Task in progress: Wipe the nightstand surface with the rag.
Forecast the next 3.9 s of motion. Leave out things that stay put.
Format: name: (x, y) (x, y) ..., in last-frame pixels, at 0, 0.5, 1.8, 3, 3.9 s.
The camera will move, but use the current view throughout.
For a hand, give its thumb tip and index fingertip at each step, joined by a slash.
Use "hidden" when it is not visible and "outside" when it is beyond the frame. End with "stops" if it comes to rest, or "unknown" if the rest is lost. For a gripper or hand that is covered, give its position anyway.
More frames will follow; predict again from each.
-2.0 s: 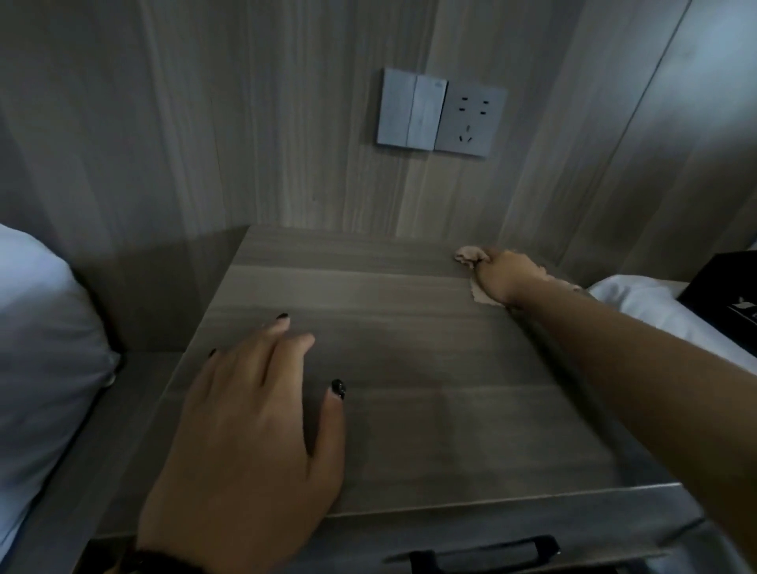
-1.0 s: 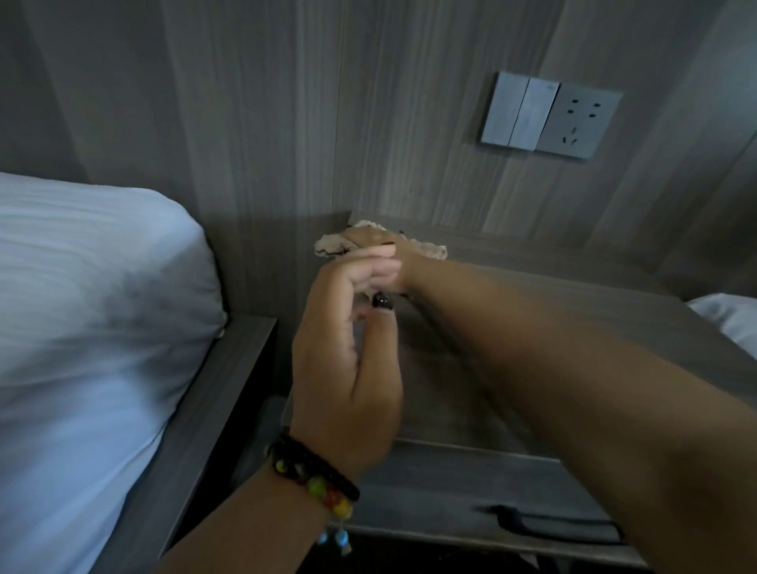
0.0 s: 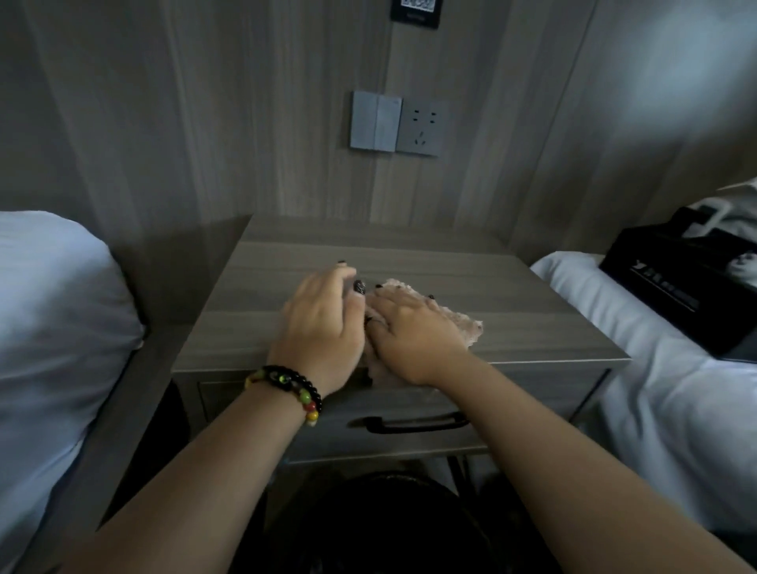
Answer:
beige rag: (426, 314) (544, 331) (459, 243) (454, 308) (368, 246)
left hand: (356, 287)/(357, 271) (434, 322)/(404, 297) (421, 320)/(405, 326) (356, 309)/(343, 285) (329, 303)/(316, 307)
right hand: (368, 313)/(358, 291) (531, 308)/(515, 306) (456, 239)/(463, 232) (432, 295)/(421, 290) (363, 238)/(362, 237)

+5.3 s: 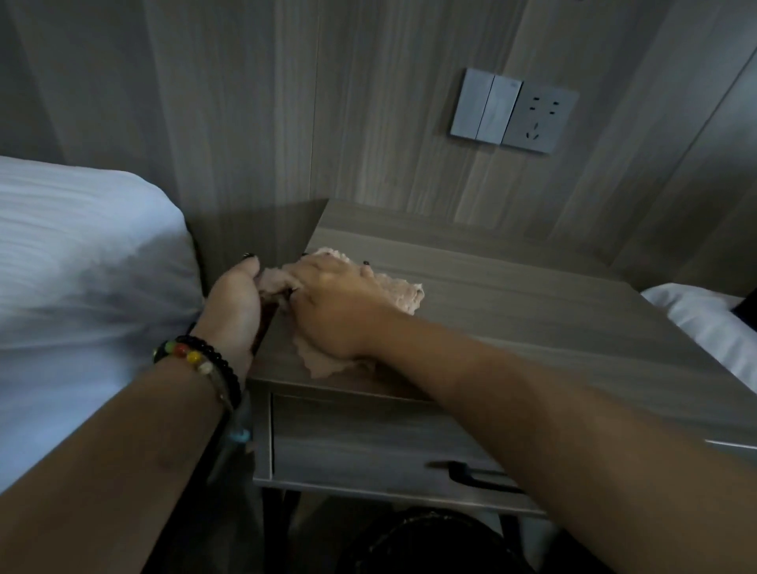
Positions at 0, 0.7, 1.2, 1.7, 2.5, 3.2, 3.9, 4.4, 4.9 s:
beige rag: (343, 290) (342, 227) (474, 241) (463, 306) (593, 353) (677, 378) (542, 254) (569, 300) (613, 359)
left hand: (259, 253)/(300, 268) (308, 268)/(295, 249) (322, 275)/(301, 271) (319, 281)/(301, 266) (468, 320)/(445, 273) (538, 324)/(521, 298) (532, 339)/(503, 335) (539, 338)/(514, 342) (542, 333)/(540, 306)
right hand: (289, 290)/(282, 271) (336, 212)/(336, 211) (466, 245)/(483, 244) (435, 289)/(416, 282) (567, 326)/(544, 312) (667, 352)/(638, 335) (542, 253)/(564, 240) (559, 288)/(548, 288) (575, 355)/(541, 323)

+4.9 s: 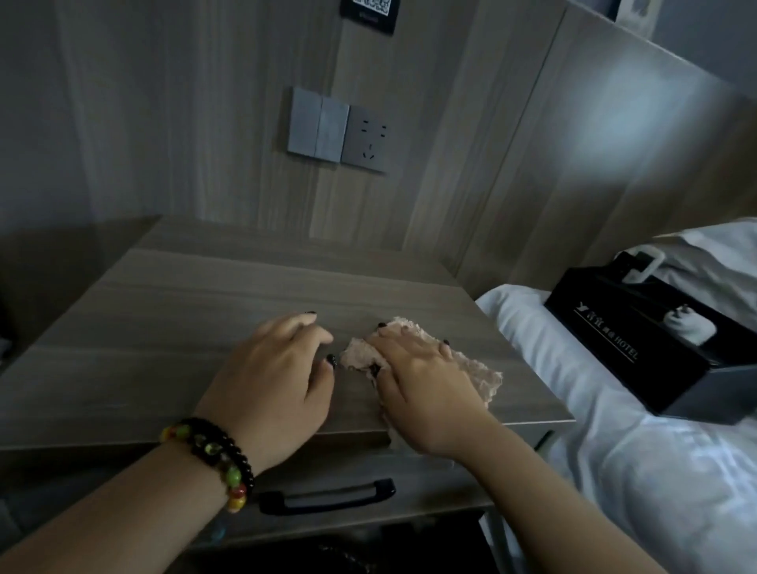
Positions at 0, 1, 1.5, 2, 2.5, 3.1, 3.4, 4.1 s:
beige rag: (416, 361) (298, 258) (327, 341) (265, 346) (226, 259) (141, 297) (154, 381) (468, 386)
left hand: (336, 346)/(344, 318) (268, 358)/(261, 364) (253, 338)/(258, 312) (133, 326)/(133, 310) (99, 313)/(106, 308) outside/(3, 261) outside/(66, 258) (407, 350)/(390, 334)
right hand: (378, 362)/(362, 334) (293, 249)/(305, 248) (306, 332)/(301, 310) (245, 331)/(238, 322) (229, 247)/(242, 245) (110, 299)/(94, 280) (80, 402)/(89, 359) (429, 361)/(414, 336)

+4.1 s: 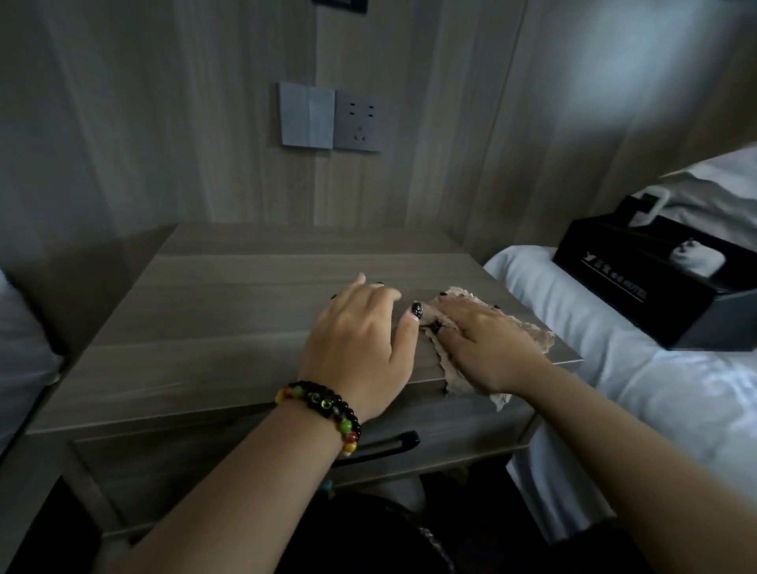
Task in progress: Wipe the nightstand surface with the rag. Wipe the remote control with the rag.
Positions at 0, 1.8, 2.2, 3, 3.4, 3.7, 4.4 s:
beige rag: (473, 337) (507, 319) stops
black hotel organizer box: (656, 282) outside outside (471, 198) (274, 226) (260, 233) (277, 247)
long black remote with white label: hidden (211, 196) (211, 196) (211, 196) (211, 196) (211, 196) (232, 204)
left hand: (410, 308)/(396, 300) (713, 277)/(706, 295) (716, 239)/(692, 277) (362, 226)/(275, 165) (223, 279)/(92, 211) (228, 276)/(110, 216) (214, 226)/(190, 203)
right hand: (437, 321)/(421, 302) (725, 274)/(693, 304) outside/(706, 271) (498, 219)/(475, 232) (377, 229)/(369, 247) (367, 225)/(347, 243) (479, 275)/(464, 239)

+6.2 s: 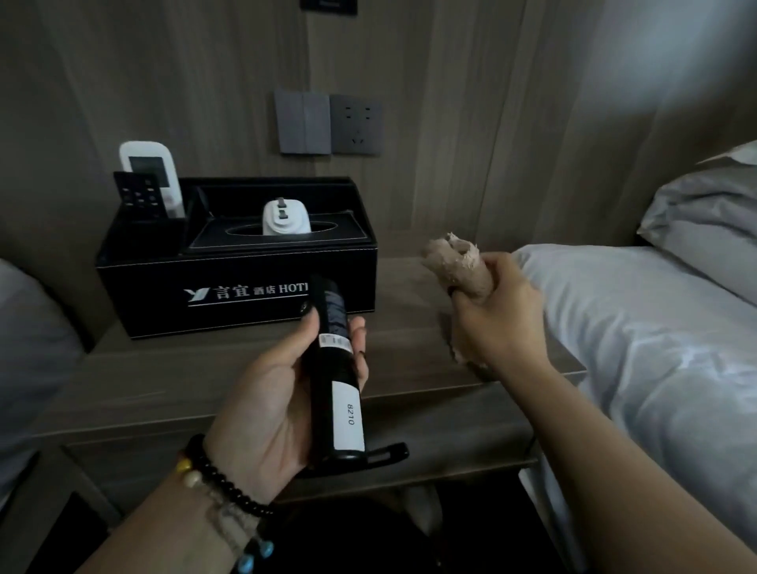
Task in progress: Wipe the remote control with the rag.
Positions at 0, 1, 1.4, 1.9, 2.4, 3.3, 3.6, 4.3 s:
beige rag: (461, 275) (295, 353) (316, 335) (357, 275) (316, 280) (256, 363) (283, 393) (290, 366)
long black remote with white label: (335, 373) (274, 319) (309, 309) (342, 352) (307, 361) (274, 287) (255, 299) (271, 292)
left hand: (320, 297)/(349, 318) (259, 283)/(322, 292) (305, 301)/(358, 294) (323, 306)/(365, 305) (273, 325)/(296, 353) (251, 295)/(309, 287) (256, 275)/(280, 274) (270, 293)/(313, 277)
right hand: (459, 284)/(472, 264) (303, 386)/(300, 315) (332, 365)/(331, 297) (372, 288)/(376, 230) (335, 306)/(327, 246) (280, 400)/(253, 329) (308, 443)/(279, 360) (319, 393)/(300, 328)

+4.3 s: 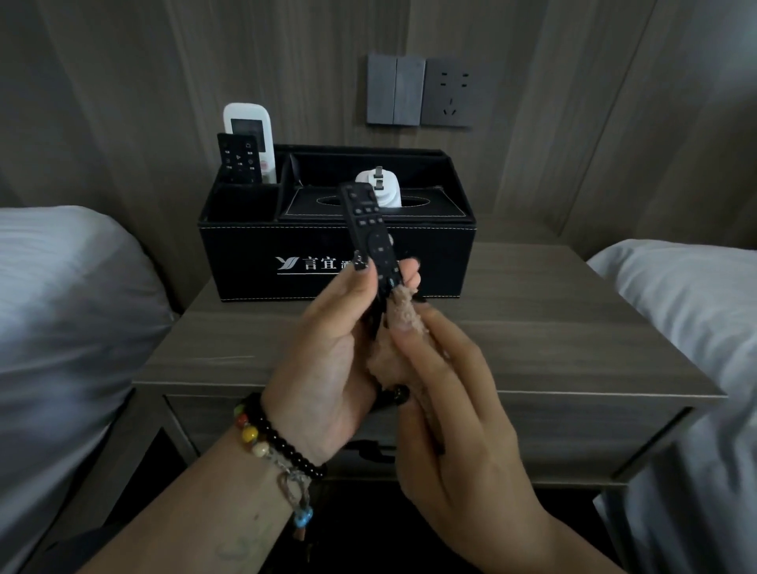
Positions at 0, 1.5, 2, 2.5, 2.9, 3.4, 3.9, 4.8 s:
beige rag: (396, 349) (629, 377) (673, 354) (663, 340) (594, 327) (426, 322) (425, 323) (453, 349)
long black remote with white label: (378, 266) (550, 277) (530, 251) (527, 270) (528, 257) stops
slim black remote: (239, 159) (239, 159) (239, 159) (239, 159) (239, 159) (239, 154) (245, 151) (350, 303)
left hand: (375, 267)/(419, 254) (520, 231)/(563, 262) (549, 259)/(505, 230) (546, 251)/(503, 244) (544, 210)/(524, 154) (283, 165)/(230, 162) (261, 152)/(215, 150) (321, 219)/(339, 201)
right hand: (417, 381)/(403, 309) (622, 343)/(623, 304) (696, 320)/(675, 284) (687, 300)/(660, 268) (616, 287)/(596, 254) (437, 297)/(423, 251) (434, 295)/(420, 252) (459, 322)/(440, 277)

